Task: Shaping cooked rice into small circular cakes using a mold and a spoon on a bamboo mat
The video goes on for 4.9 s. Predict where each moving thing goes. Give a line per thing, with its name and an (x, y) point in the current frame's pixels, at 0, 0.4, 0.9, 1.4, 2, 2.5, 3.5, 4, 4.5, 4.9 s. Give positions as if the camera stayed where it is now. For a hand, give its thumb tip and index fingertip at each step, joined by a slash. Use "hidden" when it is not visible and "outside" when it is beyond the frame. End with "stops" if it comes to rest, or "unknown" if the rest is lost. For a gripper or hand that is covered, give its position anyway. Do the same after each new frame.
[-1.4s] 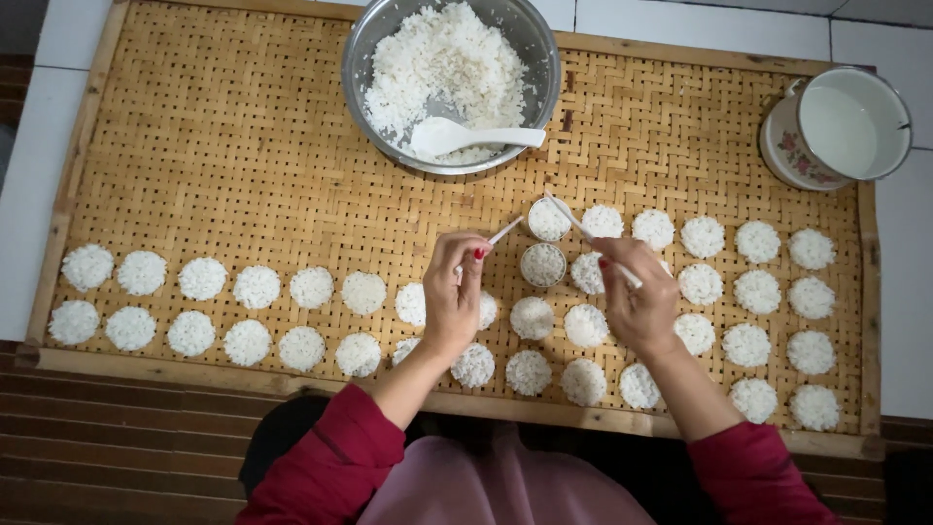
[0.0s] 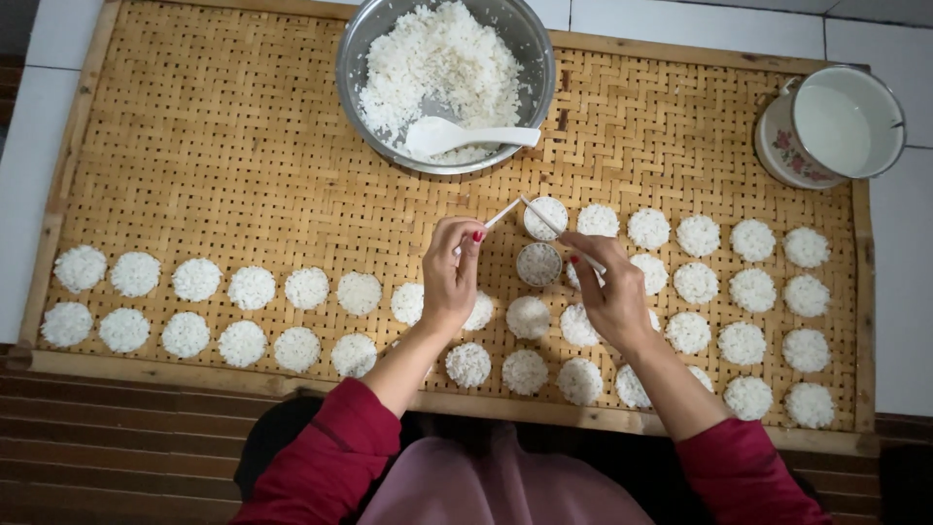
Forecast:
thin white plastic stick: (493, 222) (502, 234) (503, 238) (492, 230) (491, 233) (448, 242) (417, 238) stops
small white-handled spoon: (563, 235) (589, 246) (596, 261) (604, 258) (600, 293) (460, 260) (405, 221) stops
round ring mold: (538, 264) (538, 264) (538, 264) (538, 264) (538, 264) (538, 264) (557, 262) stops
left hand: (474, 232)/(486, 232) (488, 241)/(502, 239) (487, 252)/(501, 249) (470, 246)/(485, 244) (511, 278)/(528, 252) (468, 246)/(478, 234) (427, 219)/(441, 211) stops
right hand: (576, 256)/(563, 236) (605, 254)/(589, 244) (611, 265)/(594, 260) (616, 264)/(600, 261) (595, 295)/(582, 287) (545, 284)/(568, 253) (541, 276)/(575, 242) (541, 275)/(576, 236) (539, 274)/(574, 235) (537, 274)/(568, 242)

